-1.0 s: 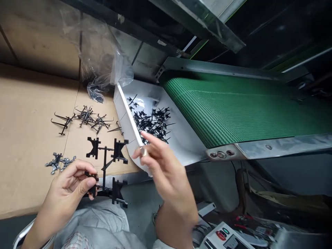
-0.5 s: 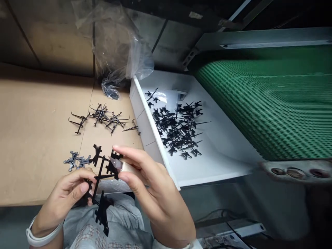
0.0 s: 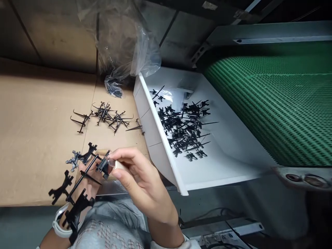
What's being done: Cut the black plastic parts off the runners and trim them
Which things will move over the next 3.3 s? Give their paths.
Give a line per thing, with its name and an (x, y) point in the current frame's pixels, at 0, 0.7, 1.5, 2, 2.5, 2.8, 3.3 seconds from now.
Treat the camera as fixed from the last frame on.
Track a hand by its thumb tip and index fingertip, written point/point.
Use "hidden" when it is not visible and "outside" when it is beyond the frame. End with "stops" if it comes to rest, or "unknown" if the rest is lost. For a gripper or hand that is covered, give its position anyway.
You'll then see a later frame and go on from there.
metal utility knife: (117, 165) (127, 170) (124, 167) (121, 166) (122, 169) (125, 170) (127, 172)
black plastic runner: (82, 179) (77, 189) (78, 188) (76, 189) (75, 191) (75, 193) (77, 193)
left hand: (90, 153)/(106, 158) (74, 166)/(86, 196) (75, 166)/(89, 196) (75, 166)/(80, 202) unknown
right hand: (110, 171)/(104, 159) (120, 176)/(112, 151) (119, 175)/(114, 153) (116, 174)/(110, 152) (117, 180)/(114, 151) (121, 182)/(115, 156) (121, 181)/(113, 162)

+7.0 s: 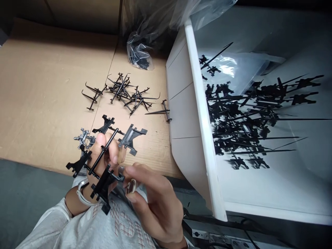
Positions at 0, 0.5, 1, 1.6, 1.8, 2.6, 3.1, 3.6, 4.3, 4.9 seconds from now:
metal utility knife: (130, 184) (133, 180) (156, 167) (156, 171) (158, 171) (167, 170) (166, 174) (164, 176) (158, 173) (159, 174)
black plastic runner: (103, 152) (111, 139) (115, 128) (106, 151) (104, 152) (102, 154) (104, 155) (104, 154) stops
left hand: (104, 126)/(109, 165) (103, 122)/(112, 147) (114, 127)/(120, 132) (117, 143)/(123, 158) (120, 146)/(125, 162) (120, 149)/(118, 160) (122, 154)/(119, 162) unknown
right hand: (124, 197)/(126, 161) (125, 190)/(130, 161) (167, 166)/(156, 140) (141, 176)/(165, 155) (142, 176)/(169, 157) (150, 175)/(169, 155) (142, 178)/(179, 159) (144, 184)/(169, 156) (140, 177)/(159, 156) (135, 177)/(162, 154)

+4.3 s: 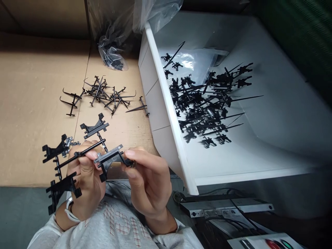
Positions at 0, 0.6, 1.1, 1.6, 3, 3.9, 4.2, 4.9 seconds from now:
metal utility knife: (131, 164) (132, 165) (123, 173) (111, 178) (107, 181) (108, 182) (109, 182) (111, 182)
black plastic runner: (80, 154) (81, 154) (84, 152) (87, 149) (90, 151) (90, 153) (92, 150) (94, 151)
right hand: (119, 172)/(124, 148) (116, 172)/(127, 146) (116, 181)/(124, 153) (107, 187)/(112, 162) (98, 192)/(94, 164) (101, 194)/(93, 168) (100, 197)/(98, 162) (103, 196)/(97, 168)

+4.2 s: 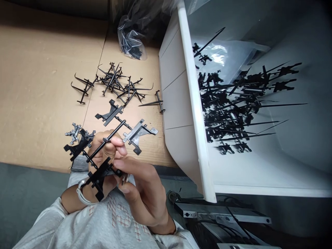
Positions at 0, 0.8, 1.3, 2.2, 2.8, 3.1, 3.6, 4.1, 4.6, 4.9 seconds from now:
metal utility knife: (124, 178) (126, 178) (145, 168) (142, 168) (145, 171) (146, 173) (146, 170) (124, 181) (122, 175) (122, 172)
black plastic runner: (106, 141) (108, 143) (107, 146) (108, 151) (109, 155) (111, 154) (110, 152) (103, 145) (106, 142) (108, 138)
left hand: (115, 146)/(121, 145) (119, 148)/(122, 147) (112, 141)/(126, 150) (114, 146)/(128, 155) (114, 150)/(128, 160) (117, 150)/(130, 161) (122, 149)/(125, 158) (123, 147)/(117, 150) (115, 141)/(121, 146) (117, 145)/(121, 142)
right hand: (112, 191)/(116, 155) (115, 190)/(114, 162) (131, 177)/(150, 149) (128, 176)/(149, 153) (127, 178)/(155, 157) (131, 179)/(156, 165) (134, 173)/(154, 160) (114, 185)/(116, 162) (114, 181)/(114, 161) (111, 180)/(118, 150)

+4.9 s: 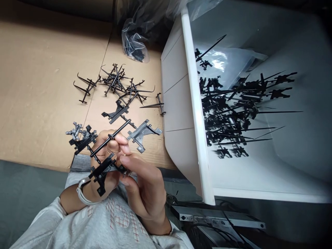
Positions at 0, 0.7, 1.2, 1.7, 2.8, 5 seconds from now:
metal utility knife: (124, 172) (131, 173) (131, 174) (135, 173) (133, 180) (169, 159)
black plastic runner: (110, 138) (114, 137) (116, 138) (117, 139) (121, 131) (134, 165)
left hand: (120, 145)/(124, 143) (126, 140)/(127, 147) (125, 138)/(128, 146) (133, 139)/(129, 146) (125, 131)/(135, 131) (137, 152)/(143, 171)
right hand: (112, 180)/(122, 150) (115, 185)/(129, 154) (117, 181)/(130, 153) (121, 177)/(132, 152) (125, 187)/(136, 163) (157, 143)/(149, 142)

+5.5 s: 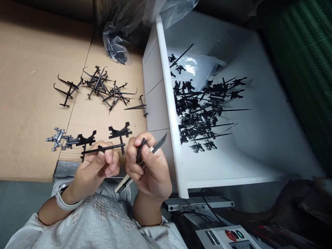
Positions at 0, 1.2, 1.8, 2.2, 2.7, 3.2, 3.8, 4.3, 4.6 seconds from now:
metal utility knife: (143, 162) (126, 176) (132, 170) (137, 168) (149, 171) (134, 161) (130, 161) (133, 156) (137, 144)
black plastic runner: (103, 149) (105, 155) (99, 173) (108, 179) (93, 170) (64, 88) (64, 95) stops
bunch of black plastic parts: (141, 152) (124, 167) (128, 159) (132, 158) (142, 162) (126, 145) (122, 149) (117, 140) (120, 140)
left hand: (112, 149)/(104, 168) (110, 129)/(97, 159) (101, 141)/(84, 178) (123, 161)/(110, 182) (113, 143)/(86, 177) (65, 77)/(68, 79) (126, 156)/(129, 137) (110, 140)/(116, 138) (109, 139)/(117, 142)
right hand: (141, 142)/(134, 145) (121, 157)/(119, 158) (132, 149)/(129, 149) (123, 159)/(122, 154) (137, 160)/(132, 157) (119, 143)/(120, 139) (119, 143)/(118, 141) (116, 140)/(118, 137) (124, 140)/(121, 131)

